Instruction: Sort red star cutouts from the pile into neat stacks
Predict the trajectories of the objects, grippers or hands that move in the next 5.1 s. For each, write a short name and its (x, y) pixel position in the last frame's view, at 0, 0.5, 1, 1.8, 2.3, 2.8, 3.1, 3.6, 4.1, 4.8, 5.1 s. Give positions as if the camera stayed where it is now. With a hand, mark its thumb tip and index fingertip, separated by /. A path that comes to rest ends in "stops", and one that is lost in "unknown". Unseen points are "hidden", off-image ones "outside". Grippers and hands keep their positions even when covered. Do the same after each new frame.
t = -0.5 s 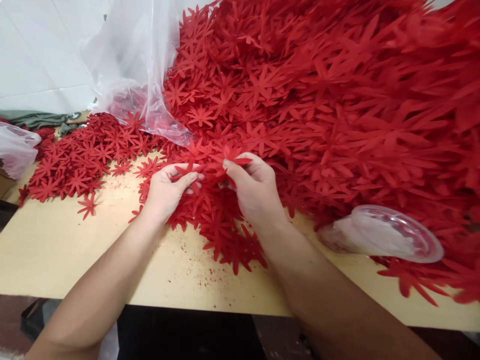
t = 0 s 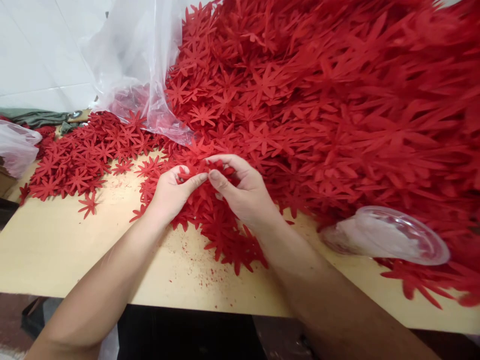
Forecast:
bunch of red star cutouts: (208, 168) (221, 162) (233, 152) (207, 171) (233, 159) (228, 158) (210, 172) (212, 164) (203, 168) (223, 156) (213, 164)
left hand: (212, 172)/(193, 180) (206, 167)/(202, 179) (185, 158)/(177, 150) (198, 170)/(204, 173) (163, 151)/(161, 157) (188, 168)/(194, 161) (208, 175)/(206, 174) (179, 158)/(171, 154) (202, 167)/(194, 162) (173, 157)/(174, 146) (208, 174)/(207, 167)
right hand: (205, 172)/(206, 165) (222, 159)/(229, 166) (234, 150)/(238, 142) (203, 177)/(198, 162) (228, 156)/(227, 160) (221, 165)/(227, 146) (203, 181)/(203, 158) (219, 166)/(216, 165) (195, 182)/(200, 184) (218, 162)/(222, 175) (206, 172)/(210, 183)

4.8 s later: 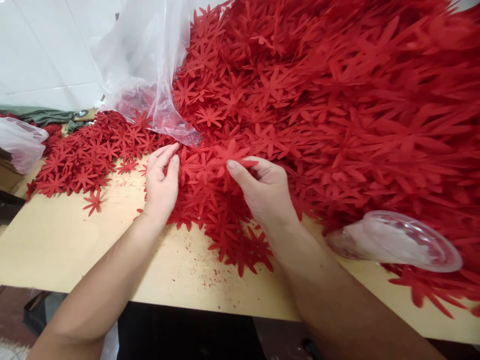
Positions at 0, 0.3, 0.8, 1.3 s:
bunch of red star cutouts: (231, 156) (220, 164) (233, 159) (220, 158)
left hand: (179, 155)/(180, 145) (215, 174)/(214, 166) (168, 161)/(170, 146) (222, 181)/(215, 161)
right hand: (225, 161)/(229, 175) (214, 171)/(217, 182) (241, 152)/(236, 166) (223, 166)/(219, 141)

